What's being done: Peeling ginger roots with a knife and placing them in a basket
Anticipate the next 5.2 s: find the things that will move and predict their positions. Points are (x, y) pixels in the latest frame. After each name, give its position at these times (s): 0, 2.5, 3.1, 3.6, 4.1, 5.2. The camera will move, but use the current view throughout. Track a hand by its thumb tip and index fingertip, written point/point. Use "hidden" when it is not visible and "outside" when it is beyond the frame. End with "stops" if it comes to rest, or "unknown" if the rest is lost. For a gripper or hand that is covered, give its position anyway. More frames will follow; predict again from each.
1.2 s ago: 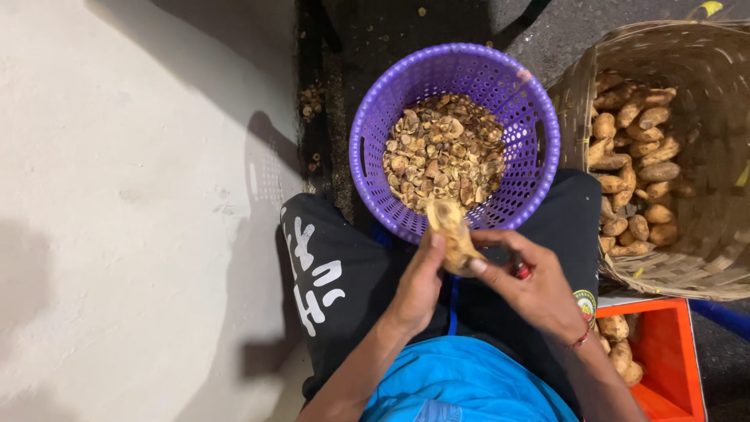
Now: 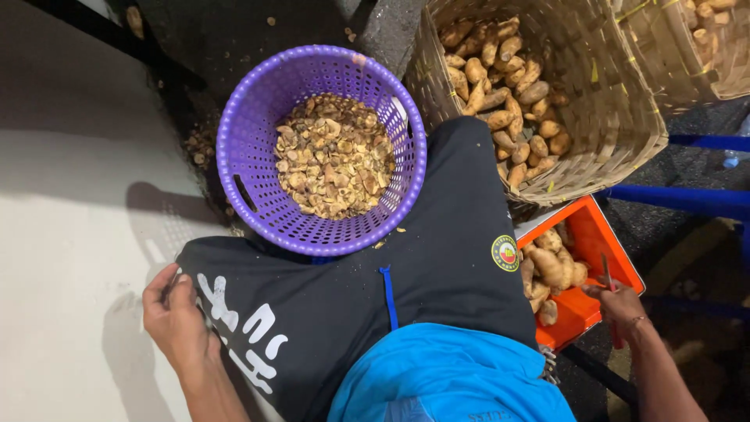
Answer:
red utility knife: (611, 299) (476, 114) (522, 109) (486, 114) (373, 230) (428, 174)
curved pale yellow root: hidden (477, 93) (518, 84) (451, 88) (311, 213) (293, 231)
right hand: (582, 286)/(592, 282) (464, 117)/(463, 113) (506, 96)/(506, 90) (465, 118)/(457, 111) (341, 252)/(330, 242) (414, 159)/(396, 150)

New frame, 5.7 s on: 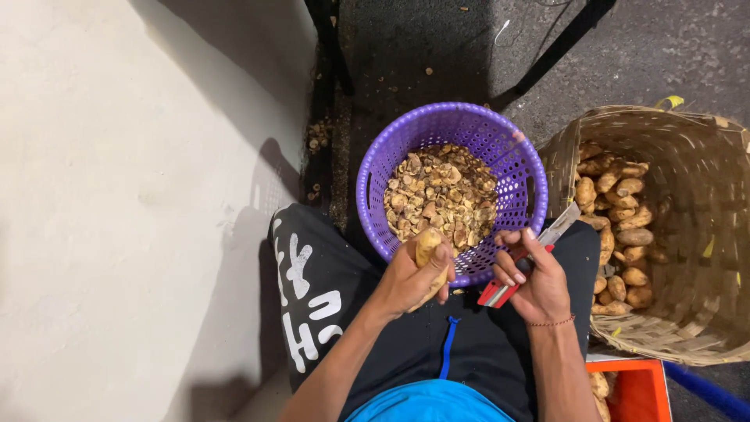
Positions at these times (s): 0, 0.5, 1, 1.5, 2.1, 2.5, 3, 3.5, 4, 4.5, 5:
red utility knife: (531, 254) (529, 258) (551, 262) (555, 262) (557, 263) (555, 265) (513, 276) (495, 289) (522, 272) (500, 296) (499, 294)
curved pale yellow root: (429, 264) (442, 269) (413, 249) (431, 276) (439, 286) (451, 288) (448, 283) (455, 285) (462, 298) stops
left hand: (445, 245)/(450, 258) (445, 244)/(454, 232) (396, 218)/(427, 219) (460, 264)/(447, 261) (446, 247)/(460, 254) (459, 255)/(477, 262) (472, 292)/(458, 286) (473, 301)/(458, 302) (477, 307)/(463, 309) (481, 311)/(463, 308) (478, 305)/(459, 306)
right hand: (527, 230)/(508, 236) (523, 236)/(504, 240) (547, 239)/(528, 243) (553, 235)/(546, 266) (530, 240)/(539, 275) (525, 241)/(534, 275) (488, 258)/(514, 293) (477, 273)/(487, 289) (518, 271)/(522, 279) (481, 281)/(494, 296) (487, 277)/(493, 296)

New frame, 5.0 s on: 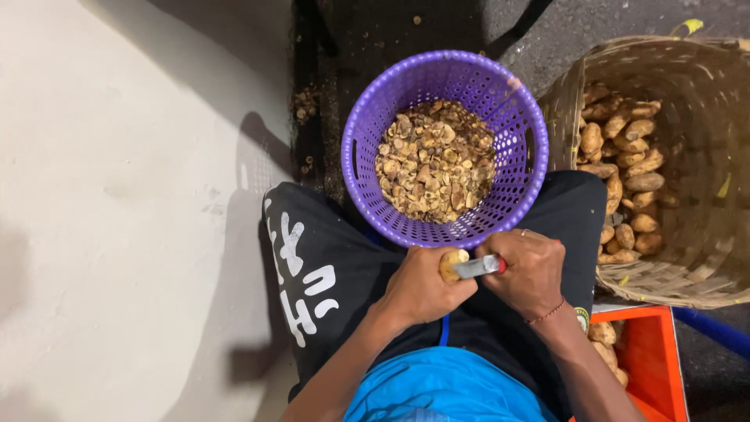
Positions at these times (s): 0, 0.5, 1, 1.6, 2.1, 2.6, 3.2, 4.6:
red utility knife: (497, 264) (505, 244) (497, 266) (501, 268) (504, 258) (528, 225) (502, 254) (509, 252)
curved pale yellow root: (454, 266) (458, 283) (458, 262) (458, 267) (461, 272) (437, 248) (460, 255) (461, 266)
left hand: (473, 278)/(453, 280) (482, 300)/(470, 299) (477, 284)/(458, 283) (486, 291)/(472, 298) (487, 296)/(472, 308) (471, 244)/(461, 252) (482, 277)/(466, 278) (482, 283)/(465, 288)
right hand: (483, 246)/(491, 266) (497, 234)/(502, 242) (481, 255)/(490, 266) (483, 252)/(491, 270) (491, 244)/(495, 258) (519, 229)/(525, 238) (490, 239)/(494, 253) (495, 236)/(502, 251)

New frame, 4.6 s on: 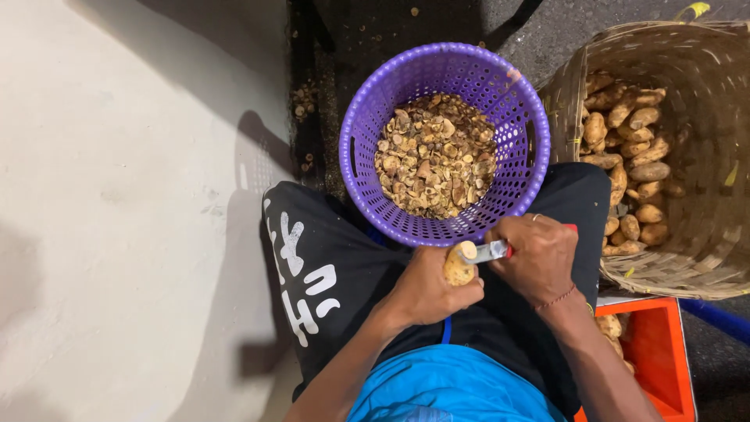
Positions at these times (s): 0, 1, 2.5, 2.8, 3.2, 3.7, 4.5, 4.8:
red utility knife: (509, 249) (501, 257) (528, 233) (537, 223) (498, 248) (497, 250) (491, 254) (491, 253)
curved pale yellow root: (459, 265) (457, 269) (461, 257) (445, 281) (447, 290) (448, 302) (447, 290) (449, 292)
left hand: (481, 281)/(464, 287) (468, 275)/(448, 268) (481, 270)/(472, 248) (476, 264)/(464, 263) (475, 269)/(471, 269) (473, 284)/(472, 282) (464, 275)/(462, 281) (467, 278)/(464, 286)
right hand: (494, 233)/(502, 248) (487, 255)/(497, 259) (476, 238)/(475, 215) (503, 204)/(498, 239) (481, 219)/(501, 251) (483, 231)/(485, 243) (477, 241)/(485, 251) (480, 245)/(491, 251)

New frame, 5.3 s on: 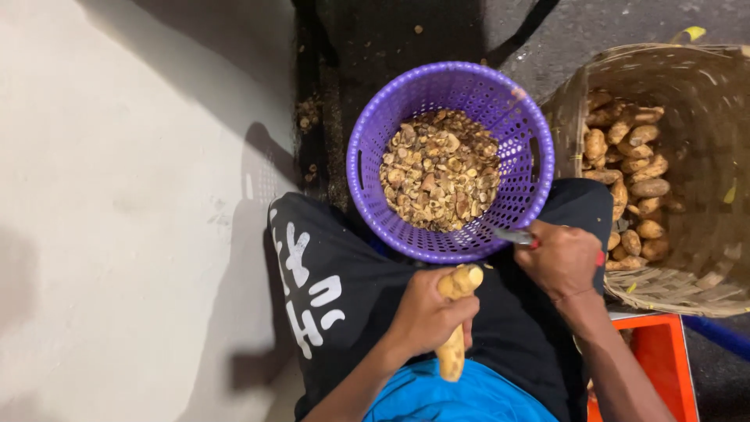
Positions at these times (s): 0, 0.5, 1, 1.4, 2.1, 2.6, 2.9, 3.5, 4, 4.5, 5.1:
red utility knife: (533, 241) (499, 272) (519, 250) (501, 274) (527, 255) (519, 262) (502, 271) (524, 246) (500, 279) (502, 276) (538, 245)
curved pale yellow root: (454, 321) (455, 297) (453, 309) (453, 277) (456, 298) (447, 291) (448, 300) (455, 312) (457, 272) (457, 278) (459, 278)
left hand: (472, 309)/(464, 307) (476, 280)/(468, 282) (469, 296)/(463, 298) (463, 276)/(449, 270) (475, 287)/(458, 261) (482, 272)/(467, 264) (478, 289)/(479, 272) (486, 315)/(475, 306) (475, 289)/(465, 272) (478, 292)/(462, 278) (475, 276)/(464, 266)
right hand: (528, 236)/(532, 242) (486, 262)/(494, 269) (510, 247)/(519, 251) (486, 264)/(494, 274) (520, 256)/(530, 268) (506, 252)/(508, 262) (491, 257)/(494, 268) (516, 238)/(520, 244) (489, 265)/(497, 274) (489, 262)/(499, 274) (522, 244)/(530, 260)

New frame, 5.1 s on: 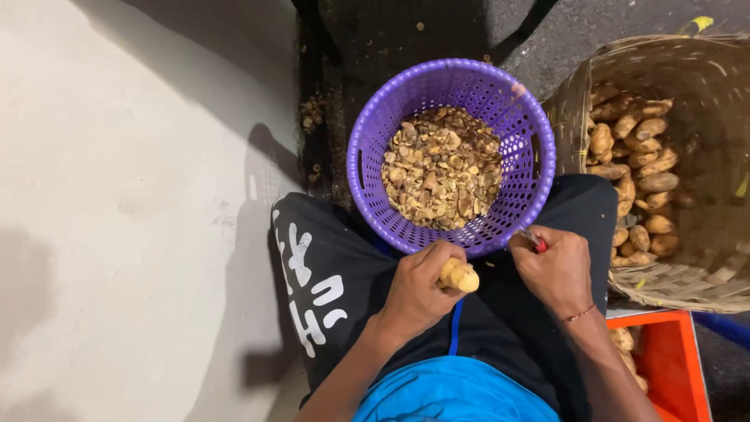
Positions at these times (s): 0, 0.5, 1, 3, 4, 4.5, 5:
red utility knife: (538, 243) (497, 269) (515, 276) (634, 254) (615, 221) (660, 235) (667, 229)
curved pale yellow root: (457, 277) (444, 247) (464, 245) hidden hidden hidden hidden
long tapered tan root: (626, 192) (626, 192) (626, 192) (626, 192) (622, 192) (682, 197) (634, 147)
left hand: (473, 274)/(462, 265) (418, 221)/(436, 203) (450, 230)/(452, 198) unknown
right hand: (522, 242)/(530, 258) (465, 250)/(458, 268) (488, 250)/(477, 288) (631, 226)/(631, 229) (603, 213)/(609, 224) (650, 203)/(653, 215) (626, 213)/(617, 201)

